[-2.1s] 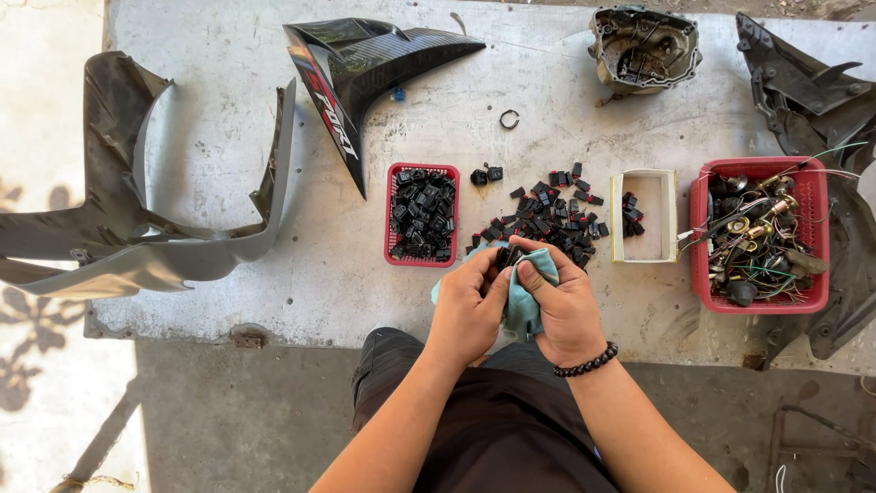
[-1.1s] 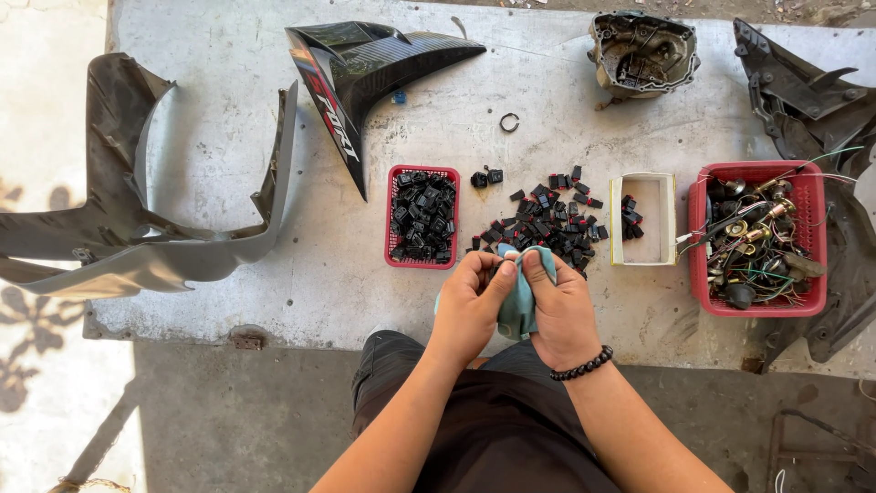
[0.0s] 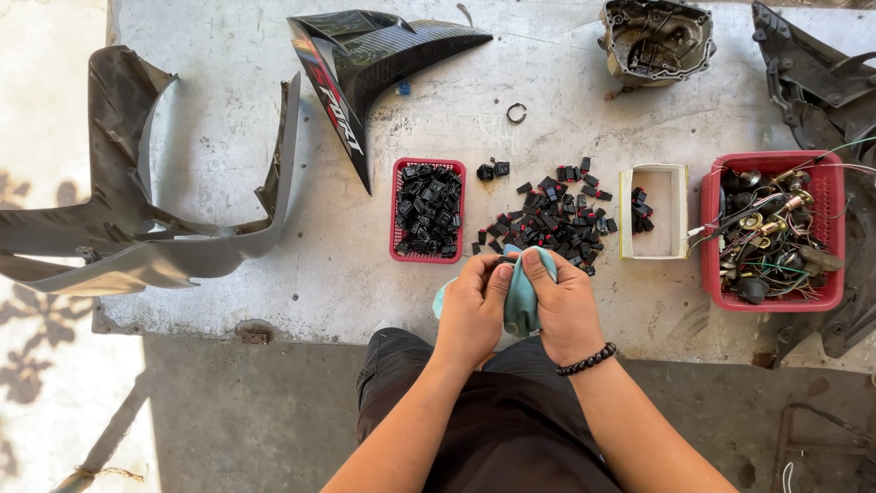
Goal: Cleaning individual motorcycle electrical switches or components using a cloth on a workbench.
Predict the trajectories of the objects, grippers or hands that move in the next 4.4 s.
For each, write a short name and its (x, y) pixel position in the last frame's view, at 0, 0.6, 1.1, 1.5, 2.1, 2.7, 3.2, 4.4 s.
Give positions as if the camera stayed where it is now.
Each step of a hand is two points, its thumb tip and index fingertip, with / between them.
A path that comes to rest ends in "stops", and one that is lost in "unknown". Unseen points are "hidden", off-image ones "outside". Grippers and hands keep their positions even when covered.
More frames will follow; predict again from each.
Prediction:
light blue cleaning cloth: (521, 294) (479, 291) (444, 272) (443, 270) (492, 279) (499, 286) (512, 276) (634, 317)
small black switch: (505, 262) (467, 257) (435, 247) hidden hidden hidden hidden hidden
black switch with red button: hidden hidden hidden hidden hidden (545, 249) (552, 246) (628, 293)
left hand: (508, 265)/(510, 266) (462, 268)/(461, 273) (429, 255)/(430, 261) (427, 253)/(430, 261) (532, 249)/(532, 255) (546, 253)/(542, 249) (560, 247)/(554, 245) (638, 297)/(645, 297)
right hand: (531, 252)/(514, 256) (478, 259)/(476, 261) (442, 244)/(446, 248) (439, 244)/(441, 248) (547, 250)/(549, 254) (549, 253)/(553, 259) (566, 252)/(561, 253) (634, 289)/(626, 276)

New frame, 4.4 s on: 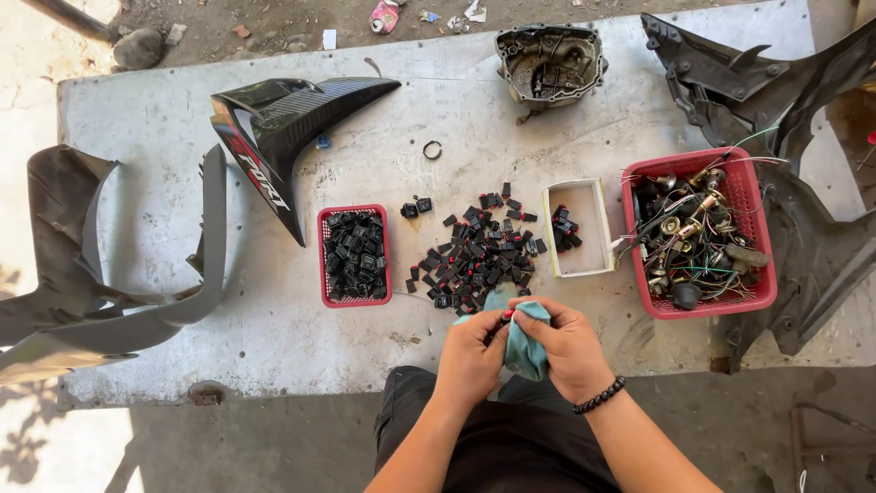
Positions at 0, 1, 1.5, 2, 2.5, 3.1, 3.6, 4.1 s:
light blue cleaning cloth: (524, 342) (518, 334) (517, 337) (523, 335) (525, 332) (515, 338) (511, 334) (508, 319)
left hand: (511, 323)/(520, 322) (507, 337)/(512, 334) (508, 341)/(514, 337) (499, 333)/(510, 314) (505, 318)/(520, 319) (483, 312)/(504, 329) (501, 323)/(513, 338) (504, 328)/(502, 324)
right hand: (519, 313)/(513, 300) (517, 321)/(513, 319) (516, 319)/(519, 327) (540, 306)/(531, 304) (558, 290)/(536, 302) (541, 287)/(517, 301) (526, 295)/(507, 307) (510, 308)/(504, 308)

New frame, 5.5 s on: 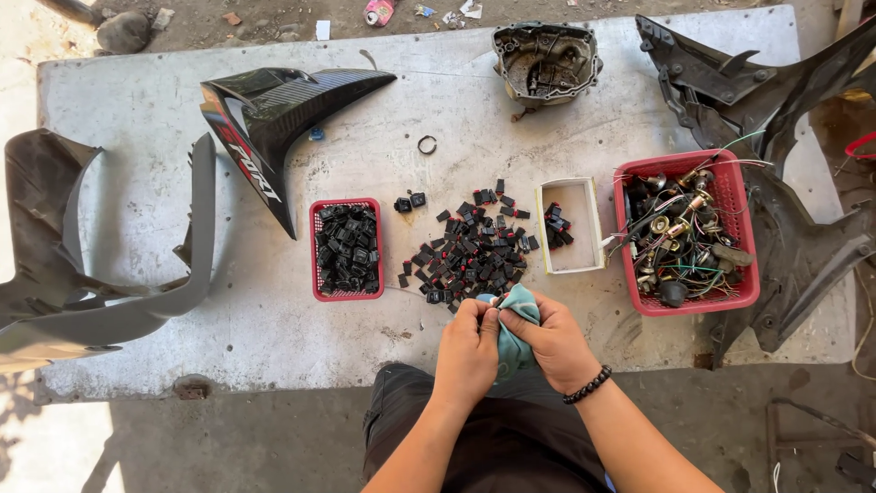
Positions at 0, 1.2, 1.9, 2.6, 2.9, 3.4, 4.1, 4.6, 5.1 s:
light blue cleaning cloth: (515, 333) (491, 296) (476, 298) (473, 297) (474, 306) (492, 295) (513, 337) (504, 345) (517, 350)
black switch with red button: hidden hidden hidden (460, 243) (462, 258) (474, 275) (487, 322) (482, 336) (496, 322)
left hand: (494, 310)/(496, 319) (478, 262)/(483, 267) (467, 247)/(458, 240) (463, 246)/(459, 239) (466, 261)/(462, 253) (480, 282)/(478, 268) (498, 326)/(500, 315) (497, 332)/(494, 334) (507, 323)/(503, 322)
right hand: (504, 308)/(501, 304) (491, 275)/(487, 274) (483, 249)/(486, 244) (473, 246)/(473, 240) (478, 266)/(474, 263) (501, 275)/(493, 276) (511, 300)/(506, 323) (498, 317)/(492, 338) (531, 305)/(518, 329)

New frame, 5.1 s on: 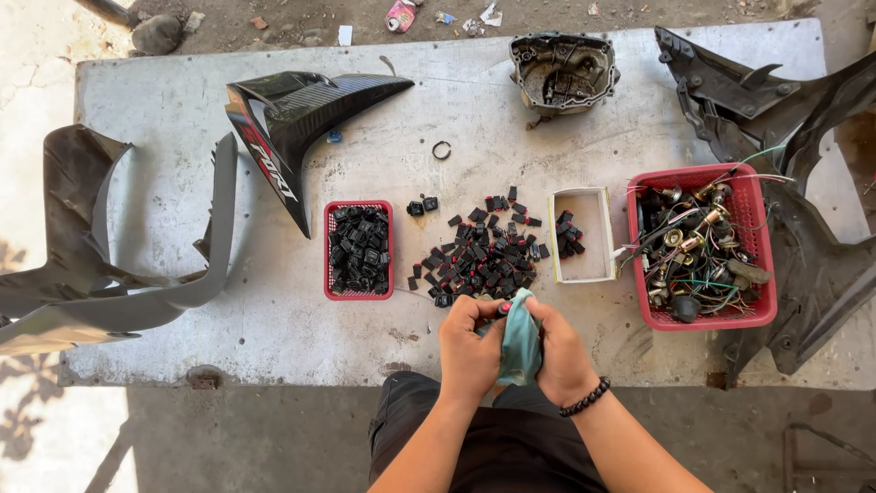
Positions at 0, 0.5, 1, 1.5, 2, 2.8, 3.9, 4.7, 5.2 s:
light blue cleaning cloth: (519, 341) (523, 332) (525, 325) (522, 318) stops
black switch with red button: (498, 311) (501, 298) (506, 296) (506, 284) (507, 287) (495, 309) (504, 282) (508, 289) hidden
left hand: (509, 312)/(505, 311) (518, 305)/(511, 296) (517, 309)/(515, 296) (498, 298)/(505, 285) (498, 298)/(501, 285) (507, 312)/(519, 299) (497, 295)/(514, 293) (509, 299)/(519, 305) (506, 298)/(523, 307)
right hand: (535, 296)/(521, 320) (521, 290)/(500, 289) (527, 290)/(517, 310) (520, 286)/(509, 277) (518, 288)/(513, 276) (515, 297)/(504, 295) (533, 268)/(543, 276) (516, 289)/(515, 284) (516, 281)/(519, 294)

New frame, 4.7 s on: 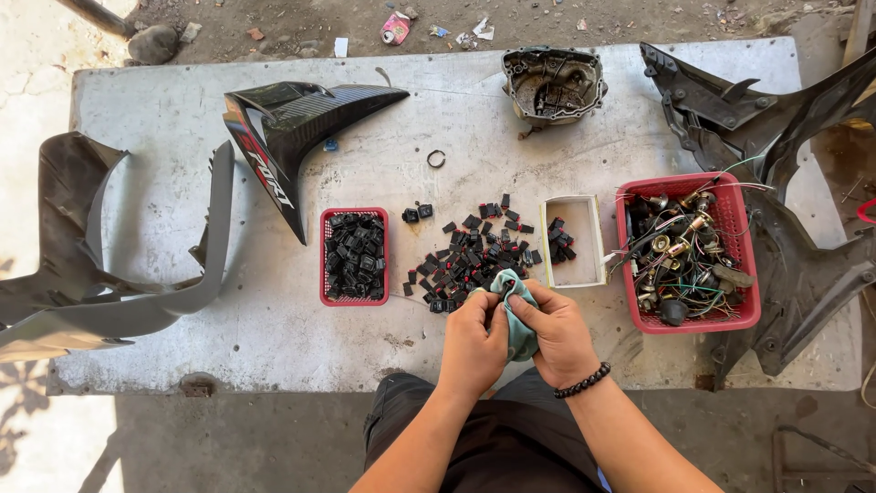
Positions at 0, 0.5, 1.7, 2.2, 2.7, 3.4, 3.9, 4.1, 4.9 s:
light blue cleaning cloth: (516, 318) (515, 319) (493, 294) (486, 291) (480, 312) (499, 307) (500, 319) (506, 317) (510, 332)
black switch with red button: (501, 294) hidden (507, 265) (565, 245) stops
black switch with red button: hidden hidden hidden hidden (482, 264) (486, 285) (472, 295) (482, 301) (491, 321)
left hand: (502, 305)/(511, 311) (499, 303)/(515, 312) (489, 262)/(492, 269) (486, 258)/(486, 259) (485, 262)/(486, 260) (497, 287)/(492, 281) (491, 303)/(483, 288) (499, 310)/(490, 293) (506, 313)/(505, 317)
right hand: (508, 295)/(508, 290) (509, 287)/(512, 300) (508, 260)/(511, 263) (506, 256)/(502, 255) (494, 269)/(493, 263) (507, 281)/(499, 279) (507, 291)/(506, 291) (518, 285)/(512, 286) (515, 295)/(500, 325)

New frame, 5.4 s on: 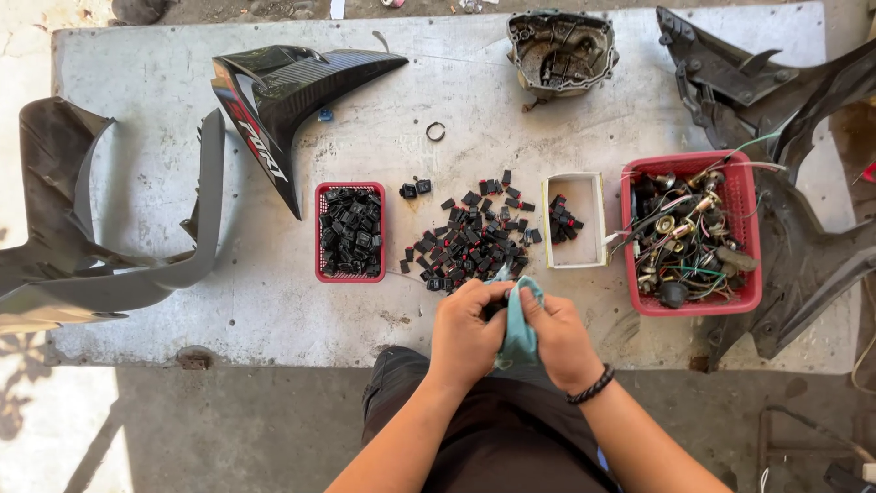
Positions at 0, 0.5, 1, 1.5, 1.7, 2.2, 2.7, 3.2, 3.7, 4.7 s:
light blue cleaning cloth: (519, 323) (521, 333) (527, 328) (522, 329) (523, 326) (521, 326) (523, 322) (517, 324) (523, 331) (509, 258)
black switch with red button: (495, 305) (502, 293) (503, 302) (497, 285) (507, 289) (502, 288) (505, 295) (505, 289) (513, 289) (513, 227)
left hand: (514, 304)/(517, 294) (518, 308)/(518, 292) (517, 312)/(520, 271) (488, 293)/(501, 265) (502, 297)/(515, 280) (489, 293)/(498, 273) (503, 299)/(515, 292) (502, 292)/(519, 289) (507, 296)/(509, 296) (509, 228)/(504, 229)
right hand: (527, 280)/(515, 319) (537, 285)/(507, 290) (519, 297)/(520, 295) (552, 285)/(541, 285) (511, 297)/(523, 281) (541, 279)/(532, 281) (530, 279)/(529, 294) (514, 286)/(511, 280) (528, 302)/(519, 272) (516, 232)/(516, 228)

